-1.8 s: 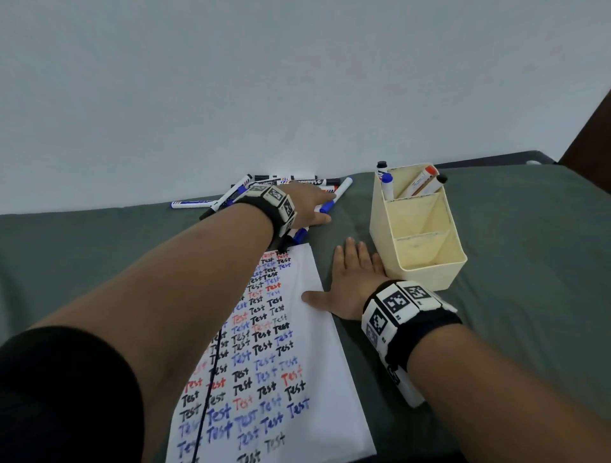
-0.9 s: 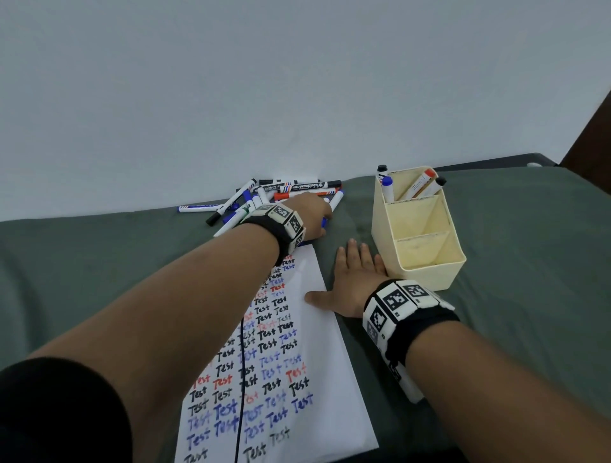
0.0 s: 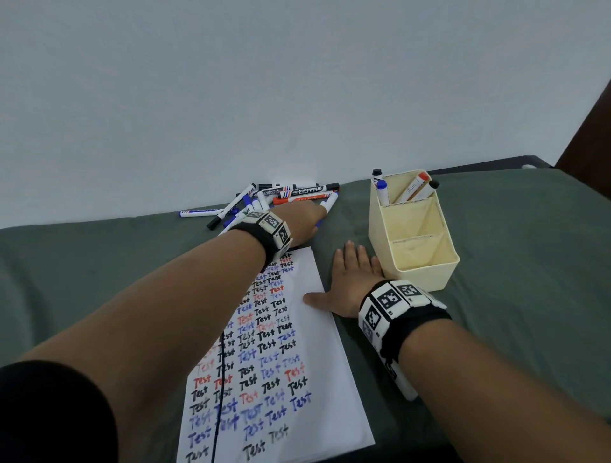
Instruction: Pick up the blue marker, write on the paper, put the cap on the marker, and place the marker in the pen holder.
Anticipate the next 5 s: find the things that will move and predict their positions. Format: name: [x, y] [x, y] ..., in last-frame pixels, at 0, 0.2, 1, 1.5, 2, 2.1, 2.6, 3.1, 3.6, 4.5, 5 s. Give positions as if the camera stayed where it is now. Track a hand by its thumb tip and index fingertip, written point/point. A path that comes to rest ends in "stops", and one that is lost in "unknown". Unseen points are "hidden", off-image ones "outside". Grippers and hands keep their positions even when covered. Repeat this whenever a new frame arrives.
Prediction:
white marker with blue cap: [327, 206] [320, 213] [253, 247] [232, 254] [254, 262] [259, 265] [257, 282] [293, 250] [316, 231] [313, 245] [311, 248]
blue marker cap: [312, 222] [309, 222] [223, 248] [178, 275] [138, 299] [135, 305] [120, 330] [116, 332] stops
left hand: [311, 226]/[317, 212] [307, 228]/[308, 222] [211, 248]/[219, 236] [220, 261]/[216, 260] [134, 298]/[141, 284] [114, 311]/[124, 304] [124, 332]/[134, 308] [232, 310]/[219, 269] [265, 325]/[245, 275] stops
right hand: [306, 295]/[340, 247] [306, 295]/[341, 247] [277, 256]/[272, 250] [248, 256]/[248, 260] [263, 266]/[271, 266] [267, 268]/[275, 267] [263, 287]/[262, 276] [308, 250]/[279, 229] [312, 225]/[307, 227] [293, 255]/[298, 254] [292, 255]/[296, 256]

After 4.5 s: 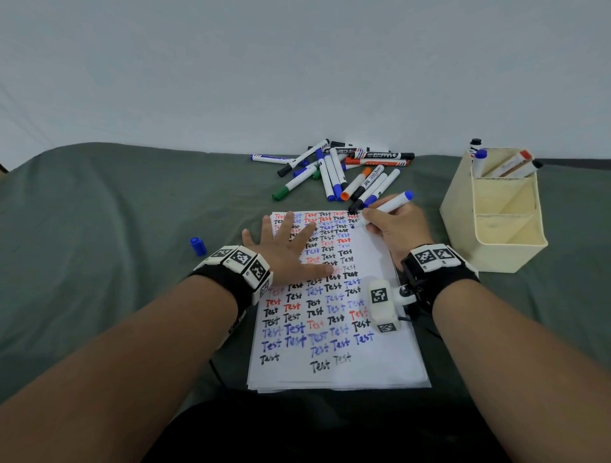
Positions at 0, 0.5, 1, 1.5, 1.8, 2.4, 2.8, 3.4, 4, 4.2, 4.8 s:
white marker with blue cap: [390, 205] [386, 208] [391, 206] [394, 206] [395, 206] [398, 205] [398, 205] [394, 207] [351, 200] [339, 206] [364, 211]
blue marker cap: [198, 246] [198, 246] [198, 246] [198, 246] [198, 246] [198, 246] [198, 246] [198, 246] [238, 232] [254, 227] [310, 207]
left hand: [335, 268]/[313, 224] [336, 269]/[313, 225] [336, 269]/[313, 225] [335, 269]/[313, 225] [334, 269]/[313, 225] [333, 268]/[313, 224] [333, 268]/[313, 225] [328, 266]/[308, 222] [219, 243]/[219, 223] [206, 242]/[212, 239] [300, 196]/[305, 200]
right hand: [364, 212]/[369, 212] [363, 212]/[367, 213] [365, 213]/[370, 212] [369, 214]/[373, 214] [370, 213]/[373, 214] [373, 214]/[376, 213] [372, 215]/[375, 215] [368, 210]/[372, 209] [342, 198]/[337, 190] [332, 207]/[336, 200] [365, 210]/[367, 204]

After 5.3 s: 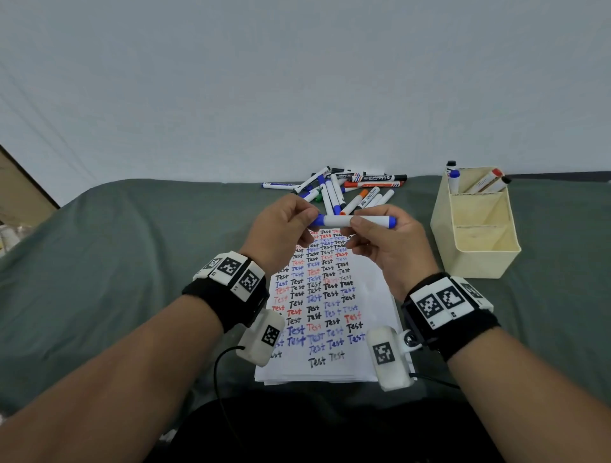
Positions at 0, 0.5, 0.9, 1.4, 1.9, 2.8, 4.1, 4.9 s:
white marker with blue cap: [355, 221] [360, 224] [347, 204] [236, 250] [224, 254] hidden [223, 259] [223, 259]
slim white marker with blue cap: [383, 200] [383, 200] [383, 200] [383, 200] [383, 200] [383, 200] [382, 201] [362, 211]
blue marker cap: [317, 221] [325, 224] [313, 219] [230, 263] hidden hidden hidden hidden
slim blue marker cap: [366, 219] [366, 219] [366, 219] [366, 219] [366, 219] [366, 219] hidden [340, 213]
left hand: [309, 210]/[316, 215] [320, 214]/[321, 220] [326, 220]/[337, 199] [232, 266]/[239, 244] [225, 264]/[222, 247] [303, 221]/[300, 204] [364, 218]/[360, 215] [336, 215]/[345, 204]
right hand: [355, 221]/[357, 214] [358, 225]/[360, 219] [346, 200]/[359, 189] [357, 270]/[369, 233] [356, 270]/[369, 236] [357, 265]/[386, 234] [360, 265]/[396, 232] [370, 240]/[385, 199]

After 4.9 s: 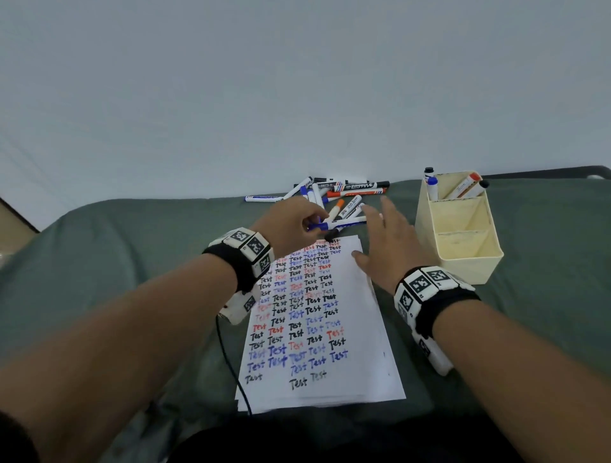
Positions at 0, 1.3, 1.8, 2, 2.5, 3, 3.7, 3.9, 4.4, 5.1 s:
slim white marker with blue cap: [342, 222] [275, 171] [317, 212] [331, 223] [370, 235] stops
slim blue marker cap: [320, 226] hidden [227, 269] [235, 272] stops
left hand: [316, 228]/[325, 216] [206, 240]/[205, 223] [223, 270]/[232, 264] [228, 272]/[240, 264] [249, 270]/[253, 252] [321, 297]/[305, 254] stops
right hand: [352, 252]/[365, 209] [286, 181]/[274, 157] [308, 221]/[319, 203] [319, 226]/[323, 215] [370, 221]/[362, 230] [349, 235]/[355, 232] [347, 240]/[350, 239] [347, 239]/[349, 239] [350, 238]/[354, 238] [352, 239]/[355, 239]

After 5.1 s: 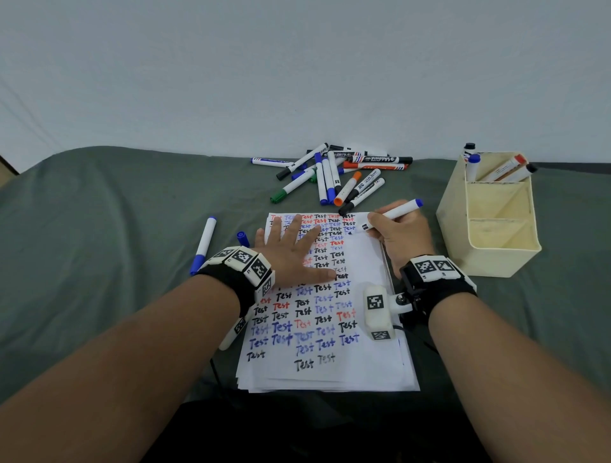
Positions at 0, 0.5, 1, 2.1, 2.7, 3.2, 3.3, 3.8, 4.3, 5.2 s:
slim white marker with blue cap: [392, 213] [395, 214] [398, 214] [395, 226] [387, 238] [378, 237] [378, 237] [366, 236] stops
slim blue marker cap: [243, 239] [243, 239] [243, 239] [243, 239] [245, 237] [247, 235] [260, 231] [321, 229] [327, 231] [331, 237]
left hand: [336, 274]/[318, 227] [335, 275]/[317, 228] [336, 274]/[318, 228] [336, 275]/[318, 227] [316, 251]/[305, 223] [245, 235]/[252, 232] [256, 229]/[259, 227] [315, 229]/[318, 221] [314, 232]/[321, 227] [331, 267]/[303, 224]
right hand: [371, 216]/[374, 215] [374, 215]/[377, 216] [375, 215]/[377, 211] [372, 223]/[379, 221] [373, 238]/[380, 234] [370, 239]/[372, 232] [371, 240]/[371, 231] [370, 241]/[370, 231] [368, 240]/[366, 230] [371, 239]/[371, 233]

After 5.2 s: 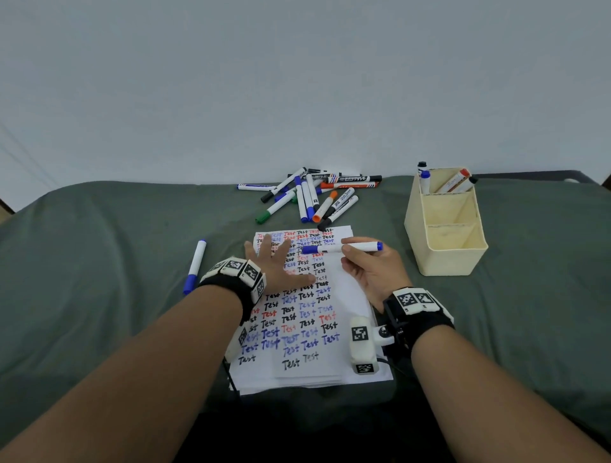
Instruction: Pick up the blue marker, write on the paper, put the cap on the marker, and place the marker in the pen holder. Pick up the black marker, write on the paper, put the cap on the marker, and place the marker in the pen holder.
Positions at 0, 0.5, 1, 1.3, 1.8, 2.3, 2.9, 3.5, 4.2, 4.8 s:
slim white marker with blue cap: [342, 248] [391, 166] [447, 154] [441, 176] [434, 182] stops
white marker with black cap: [338, 213] [338, 213] [338, 213] [338, 213] [338, 213] [338, 213] [338, 213] [340, 214] [345, 245] [340, 251]
slim blue marker cap: [309, 249] [358, 191] [436, 187] hidden hidden hidden hidden hidden hidden hidden
white marker with orange cap: [325, 206] [325, 206] [325, 206] [325, 206] [325, 206] [325, 206] [325, 206] [336, 200] [359, 230] [359, 230]
left hand: [313, 277]/[287, 241] [316, 275]/[287, 242] [316, 275]/[288, 242] [317, 274]/[287, 242] [315, 276]/[286, 242] [316, 277]/[287, 243] [332, 226]/[315, 219] [318, 217]/[310, 219] [334, 246]/[331, 246] [331, 266]/[308, 236]
right hand: [345, 250]/[345, 243] [394, 163]/[420, 125] [451, 149]/[449, 109] [444, 172]/[438, 165] [355, 224]/[363, 190] [341, 281]/[367, 241] [341, 281]/[367, 241] [344, 262]/[365, 227] [350, 250]/[350, 250] [352, 257]/[356, 255]

